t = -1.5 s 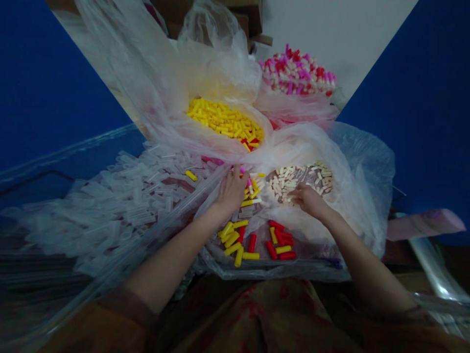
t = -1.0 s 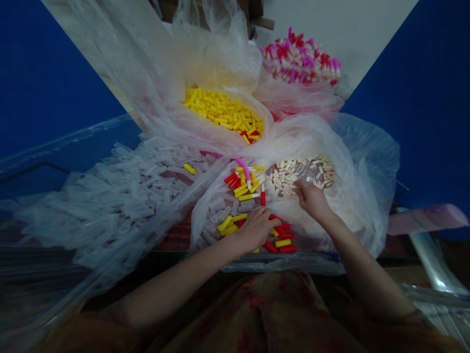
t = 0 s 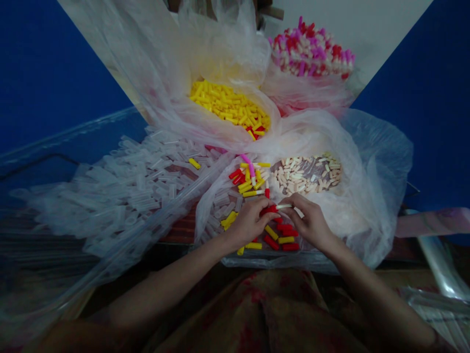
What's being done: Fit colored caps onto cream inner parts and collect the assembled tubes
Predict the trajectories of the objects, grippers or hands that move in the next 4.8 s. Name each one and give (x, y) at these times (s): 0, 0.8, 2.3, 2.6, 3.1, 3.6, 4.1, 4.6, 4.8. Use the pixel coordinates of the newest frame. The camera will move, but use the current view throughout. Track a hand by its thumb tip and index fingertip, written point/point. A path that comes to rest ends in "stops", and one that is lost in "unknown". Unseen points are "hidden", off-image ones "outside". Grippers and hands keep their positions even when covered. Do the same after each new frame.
red cap: (271, 209) (261, 178) (260, 189) stops
cream inner part: (283, 206) (270, 175) hidden hidden hidden hidden hidden hidden hidden
cream inner part: hidden hidden hidden hidden hidden (300, 174) (295, 207) (293, 205) (291, 208)
left hand: (277, 213)/(275, 214) (261, 182)/(260, 179) (279, 214)/(278, 217) (275, 212)/(275, 216) (247, 171)/(249, 165) (282, 230)/(282, 226) (294, 211)/(286, 208) (284, 209)/(281, 210) (280, 213)/(278, 213)
right hand: (286, 209)/(279, 208) (299, 183)/(295, 183) (289, 212)/(287, 214) (283, 210)/(282, 212) (300, 176)/(297, 176) (298, 176)/(298, 174) (294, 210)/(293, 209) (296, 207)/(288, 205) (295, 211)/(285, 209)

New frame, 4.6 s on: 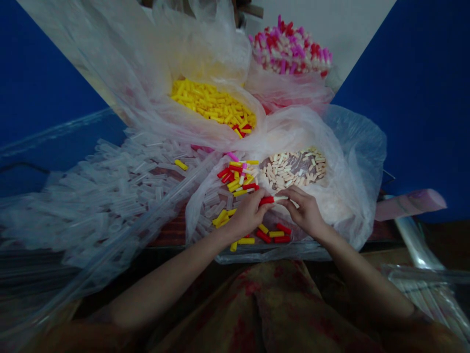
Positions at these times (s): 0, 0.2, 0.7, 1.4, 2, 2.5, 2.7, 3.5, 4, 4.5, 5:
red cap: (267, 200) (268, 203) (265, 202) (256, 181) stops
red cap: hidden hidden hidden hidden hidden (274, 209) (271, 215) (245, 167) stops
cream inner part: hidden hidden hidden hidden (293, 183) (287, 207) (284, 214) hidden hidden hidden hidden
yellow cap: (276, 234) (276, 234) (276, 234) (276, 234) (276, 234) (276, 234) (276, 234) (276, 234) (276, 234) (276, 224) (260, 210)
cream inner part: hidden hidden hidden hidden hidden hidden hidden hidden (286, 204) (286, 215) (277, 211)
left hand: (272, 203)/(270, 204) (269, 207)/(267, 208) (263, 207)/(265, 207) (268, 221)/(272, 218) (278, 222)/(281, 220) (277, 211)/(276, 216) (271, 218)/(274, 224) (264, 211)/(267, 210) (276, 231)/(274, 227) (274, 227)/(277, 227) (270, 215)/(266, 213)
right hand: (283, 200)/(276, 199) (283, 204)/(273, 203) (274, 204)/(267, 203) (299, 172)/(300, 171) (295, 184)/(292, 181) (290, 209)/(281, 207) (286, 217)/(277, 215) (291, 185)/(286, 185) (286, 206)/(282, 207) (286, 219)/(284, 216) (276, 214)/(273, 210)

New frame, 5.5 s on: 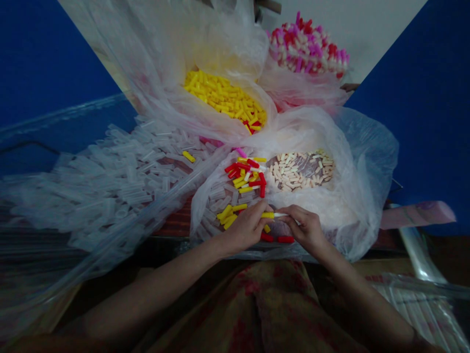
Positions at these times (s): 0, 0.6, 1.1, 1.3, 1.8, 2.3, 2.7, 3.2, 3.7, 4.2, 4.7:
yellow cap: (268, 215) (266, 208) (248, 165) hidden hidden hidden hidden hidden hidden hidden hidden
cream inner part: (280, 215) (275, 208) (257, 162) hidden hidden hidden hidden hidden hidden hidden hidden
yellow cap: (267, 227) (267, 227) (267, 227) (267, 227) (267, 227) (271, 204) (269, 206) (241, 160) hidden hidden hidden
cream inner part: hidden hidden hidden hidden (296, 166) (283, 203) (280, 205) hidden hidden hidden hidden
red cap: hidden hidden (252, 224) (252, 224) (252, 224) (252, 224) (252, 224) (252, 224) (252, 224) (258, 205) (260, 206)
cream inner part: hidden hidden hidden hidden hidden hidden hidden hidden hidden (280, 200) (274, 209)
left hand: (269, 218)/(271, 217) (264, 211)/(265, 211) (250, 169)/(251, 166) (244, 167)/(245, 161) (259, 226)/(267, 226) (267, 209)/(270, 207) (266, 211)/(267, 213) (244, 169)/(247, 160) (242, 231)/(256, 231) (258, 208)/(262, 208) (262, 210)/(263, 209)
right hand: (284, 219)/(273, 214) (274, 211)/(266, 210) (293, 168)/(289, 167) (296, 171)/(293, 170) (296, 169)/(298, 169) (284, 206)/(278, 204) (281, 207)/(273, 206) (292, 183)/(290, 182) (292, 186)/(291, 188) (280, 204)/(278, 202) (276, 213)/(269, 212)

